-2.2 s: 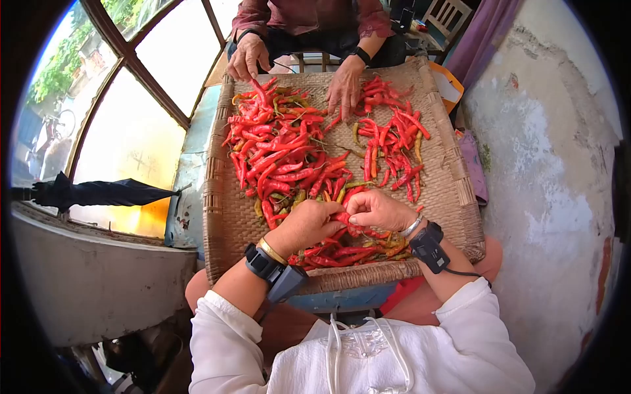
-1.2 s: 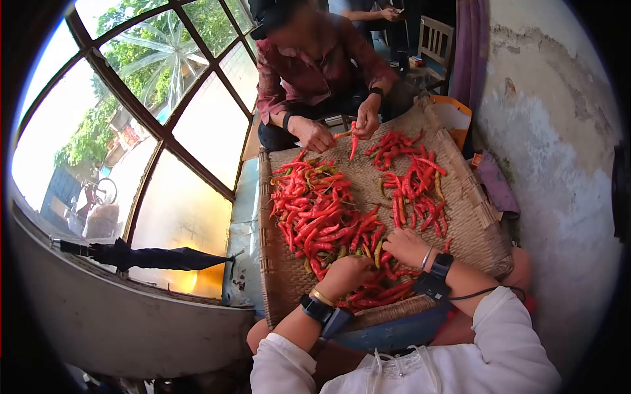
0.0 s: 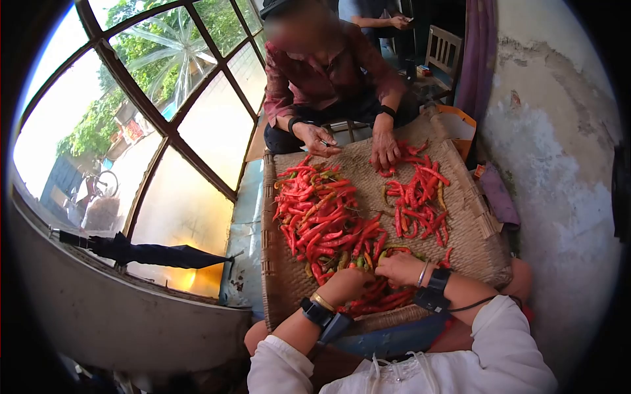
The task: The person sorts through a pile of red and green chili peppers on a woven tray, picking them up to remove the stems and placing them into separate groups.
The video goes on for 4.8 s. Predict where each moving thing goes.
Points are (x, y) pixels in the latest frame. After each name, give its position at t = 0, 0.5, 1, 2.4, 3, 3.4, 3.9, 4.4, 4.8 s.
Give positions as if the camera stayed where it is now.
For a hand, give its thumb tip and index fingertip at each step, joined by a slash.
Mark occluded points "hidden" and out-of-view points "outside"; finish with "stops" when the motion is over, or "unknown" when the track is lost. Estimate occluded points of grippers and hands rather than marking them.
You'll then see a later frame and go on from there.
olive-yellow chili pepper: hidden (370, 265) (416, 189) stops
red chili pepper: hidden hidden hidden (388, 259) (437, 194) hidden hidden hidden hidden
plump red chili pepper: hidden hidden hidden hidden hidden hidden hidden (381, 276) (389, 259)
left hand: (369, 289)/(373, 279) (381, 272)/(377, 260) (375, 286)/(378, 280) (381, 278)/(376, 270) (369, 271)/(366, 260) (367, 281)/(363, 275) (365, 280)/(364, 277) (377, 283)/(381, 264) (376, 276)/(380, 269)
right hand: (390, 280)/(381, 273) (384, 264)/(380, 260) (432, 201)/(440, 190) (395, 242)/(395, 247) (439, 195)/(438, 190) (385, 288)/(375, 275) (377, 298)/(372, 292) (385, 288)/(383, 285) (395, 240)/(396, 241)

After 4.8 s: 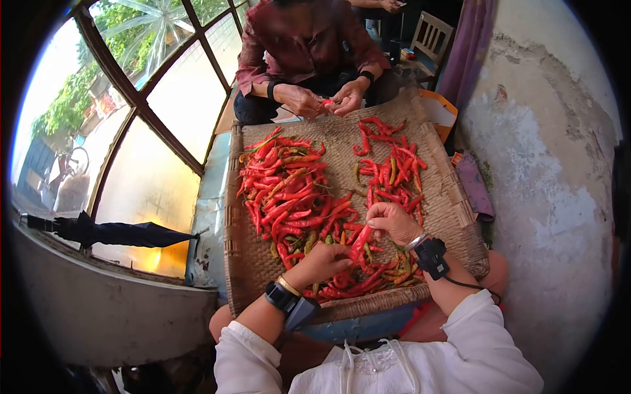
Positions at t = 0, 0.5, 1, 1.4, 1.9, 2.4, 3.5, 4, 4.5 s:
yellow-orange chili pepper: hidden hidden hidden hidden hidden hidden hidden (357, 231) (380, 191)
left hand: (347, 260)/(351, 252) (327, 254)/(318, 246) (331, 251)/(327, 246) (344, 252)/(341, 243) (330, 254)/(326, 246) (345, 257)/(345, 241) (347, 271)/(341, 261) (348, 251)/(341, 237) (338, 254)/(333, 248)
right hand: (368, 223)/(369, 223) (357, 249)/(355, 238) (345, 257)/(346, 250) (348, 242)/(346, 243) (388, 196)/(383, 195) (358, 244)/(357, 237) (344, 254)/(339, 242) (348, 239)/(345, 241) (397, 184)/(389, 187)

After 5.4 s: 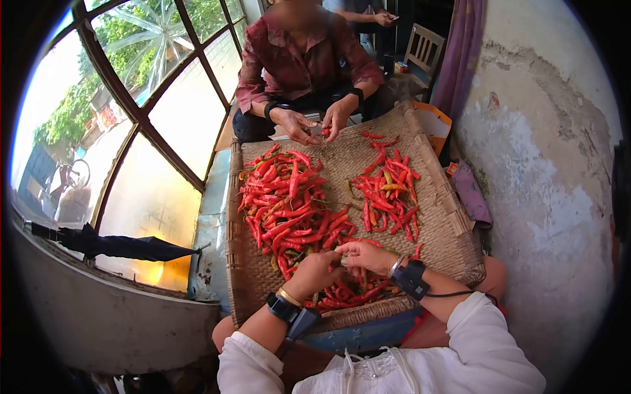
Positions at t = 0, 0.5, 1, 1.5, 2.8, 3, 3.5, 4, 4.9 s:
small yellow-green chili pepper: (337, 262) (382, 201) (388, 170) (388, 170) (388, 170) hidden hidden hidden hidden
light green chili pepper: hidden (338, 253) (338, 261) (338, 252) (377, 146) stops
left hand: (341, 270)/(336, 263) (337, 269)/(335, 262) (329, 281)/(326, 277) (336, 263)/(333, 260) (342, 271)/(343, 267) (341, 260)/(341, 257) (323, 241)/(324, 236) (326, 276)/(321, 265) (327, 277)/(328, 272)
right hand: (342, 260)/(338, 261) (399, 194)/(394, 195) (351, 283)/(345, 271) (340, 266)/(338, 260) (370, 215)/(363, 220) (390, 201)/(376, 206) (348, 262)/(341, 262) (359, 242)/(357, 235) (354, 286)/(342, 284)

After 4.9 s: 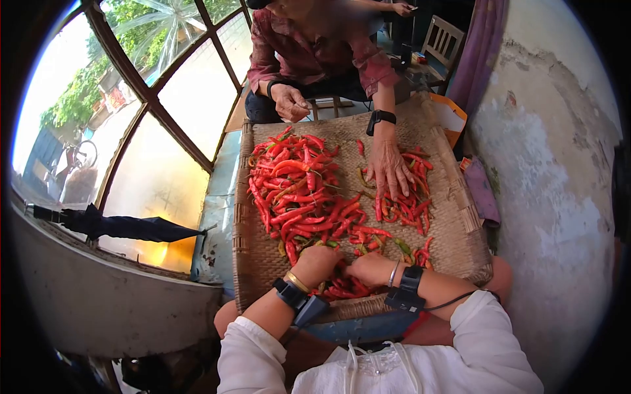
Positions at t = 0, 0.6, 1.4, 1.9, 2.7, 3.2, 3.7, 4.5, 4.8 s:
red chili pepper: hidden hidden hidden hidden (374, 227) (371, 230) (389, 189) stops
red chili pepper: hidden hidden hidden hidden hidden hidden hidden (358, 257) (364, 246)
left hand: (335, 266)/(336, 260) (349, 256)/(345, 249) (329, 260)/(322, 242) (348, 263)/(355, 250) (342, 249)/(339, 240) (352, 269)/(357, 252) (328, 234)/(328, 219) (341, 244)/(335, 234) (349, 241)/(339, 236)
right hand: (361, 276)/(349, 274) (371, 221)/(368, 224) (362, 255)/(360, 241) (370, 243)/(368, 239) (405, 189)/(403, 188) (378, 233)/(381, 230) (405, 189)/(410, 184) (364, 254)/(365, 247) (364, 250)/(367, 242)

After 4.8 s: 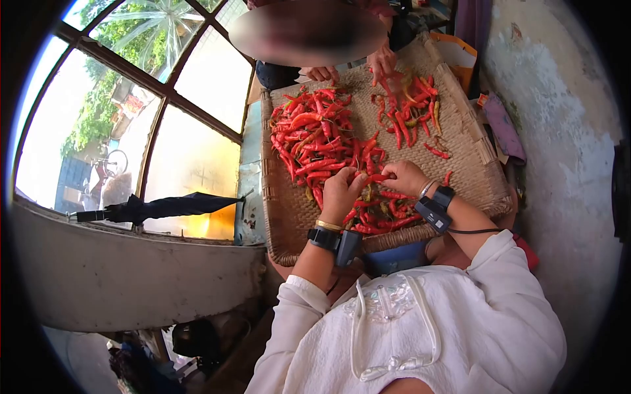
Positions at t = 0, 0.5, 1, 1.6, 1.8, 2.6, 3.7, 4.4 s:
red chili pepper: (377, 178) (376, 173) (403, 148) (433, 119) hidden hidden hidden hidden
red chili pepper: hidden hidden hidden (364, 165) (411, 119) (432, 120) stops
left hand: (364, 176)/(356, 173) (366, 183)/(363, 179) (366, 182)/(363, 179) (356, 173)/(358, 172) (370, 196)/(365, 192) (362, 201)/(365, 198) (356, 199)/(355, 195) (363, 194)/(359, 187)
right hand: (382, 185)/(385, 178) (386, 181)/(386, 180) (415, 128)/(423, 129) (369, 179)/(370, 184) (410, 126)/(404, 124) (375, 209)/(373, 199) (385, 165)/(384, 158) (370, 185)/(368, 186)

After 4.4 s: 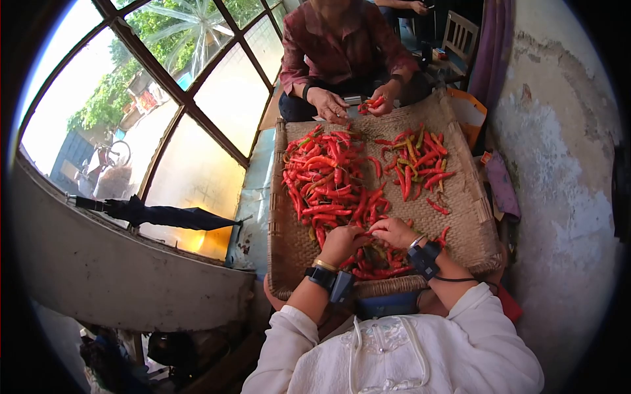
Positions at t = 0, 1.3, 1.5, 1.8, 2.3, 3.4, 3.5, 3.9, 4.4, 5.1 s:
red chili pepper: hidden (377, 207) (382, 207) (409, 180) hidden hidden hidden hidden hidden hidden
green chili pepper: hidden hidden hidden hidden (373, 230) (434, 193) stops
red chili pepper: hidden hidden hidden hidden hidden hidden hidden (378, 233) (397, 203) hidden
left hand: (365, 241)/(362, 234) (359, 246)/(358, 241) (359, 239)/(358, 227) (357, 243)/(355, 229) (362, 236)/(363, 228) (362, 234)/(354, 232) (364, 248)/(353, 245) (362, 266)/(353, 260) (364, 234)/(358, 233) (369, 226)/(366, 216)
right hand: (372, 234)/(370, 233) (377, 225)/(370, 217) (382, 220)/(381, 215) (409, 185)/(411, 183) (376, 234)/(373, 228) (395, 235)/(399, 232) (395, 230)/(400, 226) (388, 240)/(387, 241) (404, 203)/(404, 210) (368, 243)/(368, 241)

